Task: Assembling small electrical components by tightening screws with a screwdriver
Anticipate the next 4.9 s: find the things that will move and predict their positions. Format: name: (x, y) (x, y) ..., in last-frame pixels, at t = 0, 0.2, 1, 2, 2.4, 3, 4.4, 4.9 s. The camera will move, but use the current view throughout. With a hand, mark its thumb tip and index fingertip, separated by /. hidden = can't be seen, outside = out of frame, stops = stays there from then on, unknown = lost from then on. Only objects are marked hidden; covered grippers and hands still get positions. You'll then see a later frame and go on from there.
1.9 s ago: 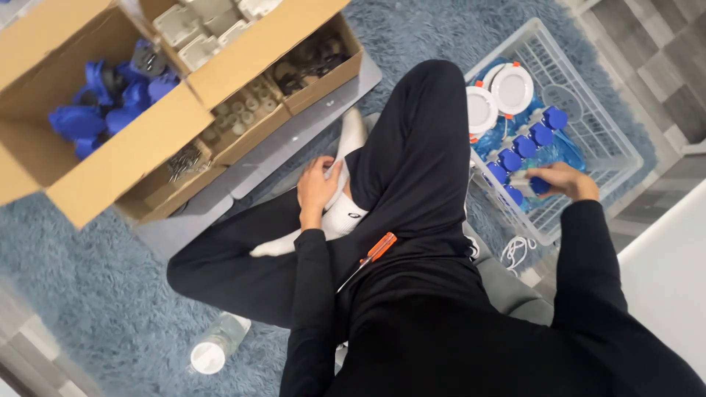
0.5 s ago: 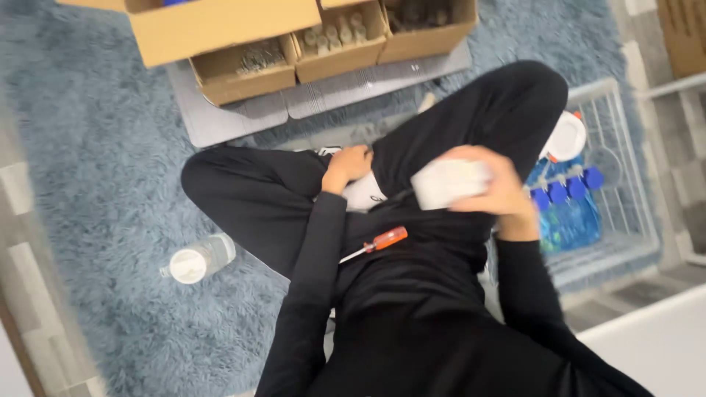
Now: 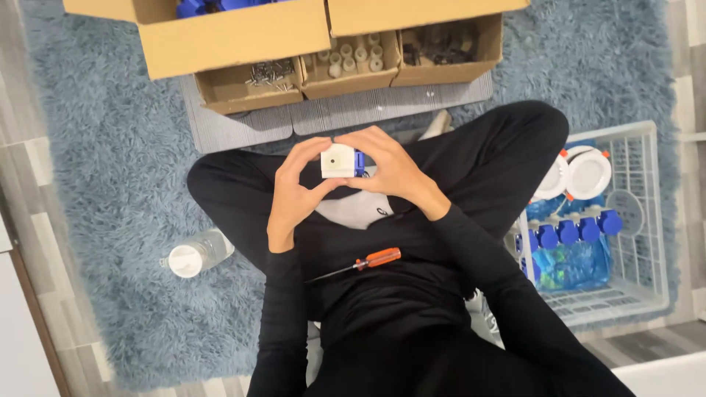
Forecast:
white and blue electrical socket: (343, 162) (338, 140) (336, 117) (336, 122) stops
small round white grommet: (332, 161) (328, 139) (327, 116) (328, 124) (328, 123) (327, 123) (324, 124) (318, 87)
left hand: (348, 178)/(330, 143) (344, 155)/(326, 126) (327, 122)/(332, 104) (326, 127)/(333, 111) (347, 127)/(323, 124) (335, 125)/(328, 117) (335, 126)/(327, 118) (320, 100)/(318, 70)
right hand: (340, 178)/(338, 140) (349, 159)/(355, 115) (387, 119)/(394, 99) (335, 142)/(348, 106) stops

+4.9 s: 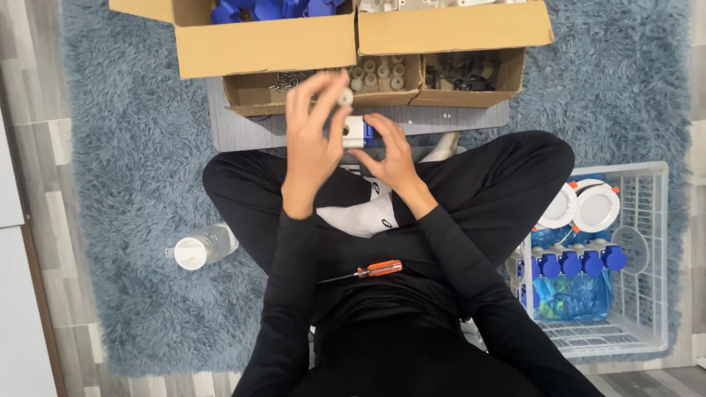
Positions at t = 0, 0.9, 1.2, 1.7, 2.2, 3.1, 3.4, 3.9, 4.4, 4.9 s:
orange-handled screwdriver: (365, 272) (367, 271) (369, 272) (455, 188) (457, 155) (453, 152) (450, 154) (451, 148) (455, 149) (464, 146)
left hand: (345, 109)/(348, 80) (374, 143)/(370, 124) (371, 144)/(370, 126) (373, 145)/(367, 129) (366, 152)/(358, 131) (363, 154)/(354, 134) (361, 155)/(354, 133) (360, 155)/(353, 134) (363, 154)/(354, 134) (367, 146)/(355, 131)
right hand: (350, 150)/(367, 117) (381, 275)/(381, 273) (375, 277)/(377, 266) (479, 189)/(474, 178) (487, 155)/(485, 150) (473, 160)/(475, 148) (479, 146)/(466, 143) (472, 148)/(469, 138) (482, 149)/(482, 143) (484, 153)/(487, 144)

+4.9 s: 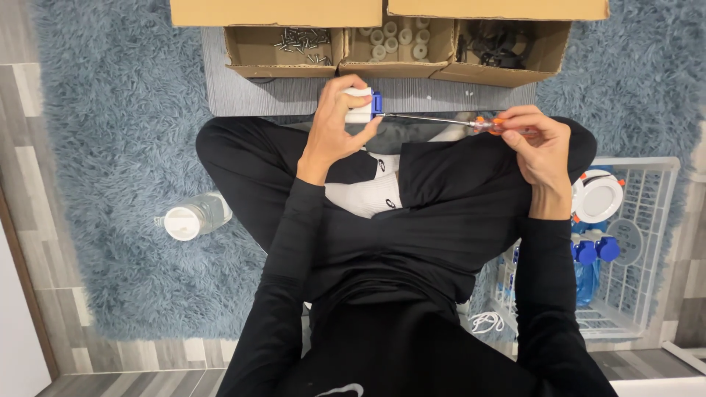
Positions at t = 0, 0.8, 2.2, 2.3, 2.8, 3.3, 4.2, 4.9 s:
orange-handled screwdriver: (482, 125) (487, 115) (469, 127) (470, 126) (466, 126) (464, 128) (466, 121) (467, 119)
left hand: (379, 118)/(368, 100) (333, 53)/(318, 67) (368, 116)/(377, 109) (368, 117)/(377, 110) (378, 122)/(382, 98) (372, 122)/(379, 99) (375, 120)/(380, 102) (371, 124)/(374, 104)
right hand: (502, 134)/(506, 124) (513, 126)/(514, 118) (509, 119)/(501, 114) (507, 119)/(500, 115) (491, 126)/(492, 115) (496, 111)/(482, 110) (486, 113)/(481, 105) (497, 103)/(484, 106)

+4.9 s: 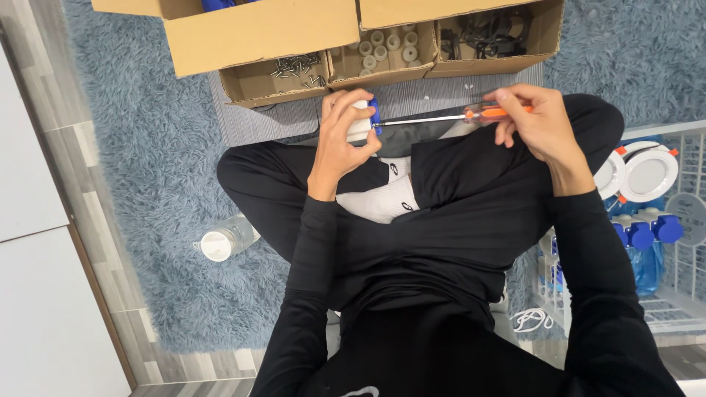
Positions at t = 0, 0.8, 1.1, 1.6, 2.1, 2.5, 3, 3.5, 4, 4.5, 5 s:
orange-handled screwdriver: (472, 115) (478, 115) (477, 113) (489, 111) (499, 98) (483, 107) (483, 116) (479, 119) (479, 118) (477, 119) (474, 122)
left hand: (373, 134)/(373, 115) (375, 132)/(371, 113) (380, 130)/(375, 113) (373, 115)/(374, 106) (331, 94)/(324, 78) (379, 124)/(360, 87) (383, 124)/(374, 112) (380, 123)/(377, 112) stops
right hand: (501, 94)/(489, 98) (500, 123)/(503, 109) (498, 126)/(500, 112) (507, 119)/(514, 106) (523, 110)/(527, 94) (524, 105)/(521, 96) (524, 108)/(519, 102) (520, 110)/(514, 102) (519, 103)/(508, 104) (503, 118)/(501, 104) (507, 105)/(494, 102)

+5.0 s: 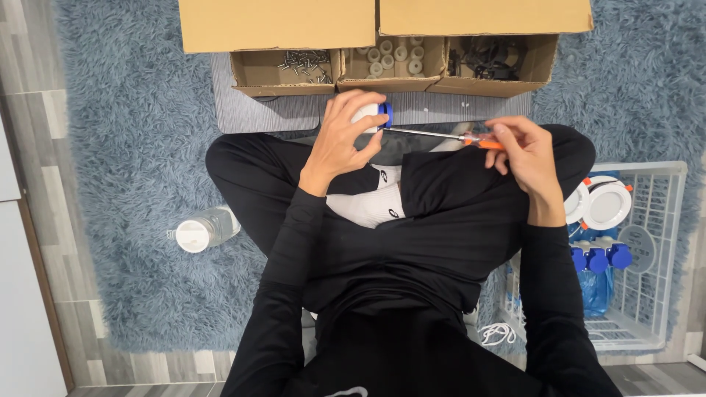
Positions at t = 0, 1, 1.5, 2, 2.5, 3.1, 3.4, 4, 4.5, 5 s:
right hand: (503, 126)/(491, 122) (497, 129)/(491, 119) (490, 138)/(499, 114) (498, 130)/(497, 115) (494, 135)/(501, 115) (496, 128)/(489, 126) (489, 143)/(501, 116) (494, 125)/(495, 109) (494, 134)/(503, 115) (496, 133)/(505, 113)

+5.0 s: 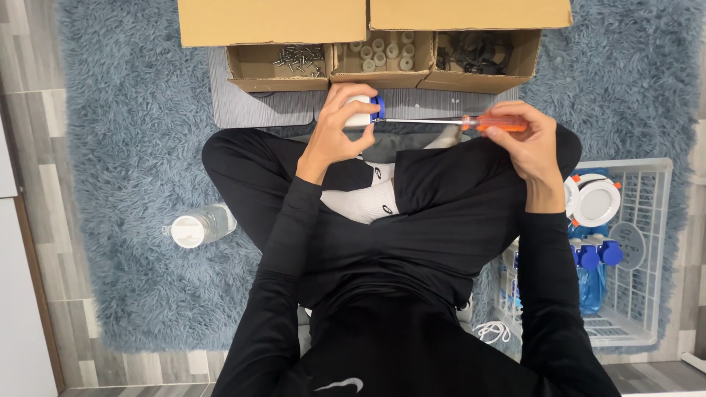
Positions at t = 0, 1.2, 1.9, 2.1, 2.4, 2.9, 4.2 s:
orange-handled screwdriver: (469, 122) (492, 120) (485, 131) (485, 132) (480, 137) (476, 132) (472, 127)
left hand: (375, 123)/(381, 109) (325, 67)/(312, 67) (385, 124)/(377, 91) (385, 127)/(384, 104) (388, 127)/(384, 114) (386, 128)/(385, 112) (385, 129)/(391, 117)
right hand: (486, 126)/(494, 108) (525, 123)/(519, 118) (530, 127)/(521, 123) (529, 129)/(520, 125) (524, 132)/(516, 128) (515, 126)/(508, 124) (498, 126)/(494, 115)

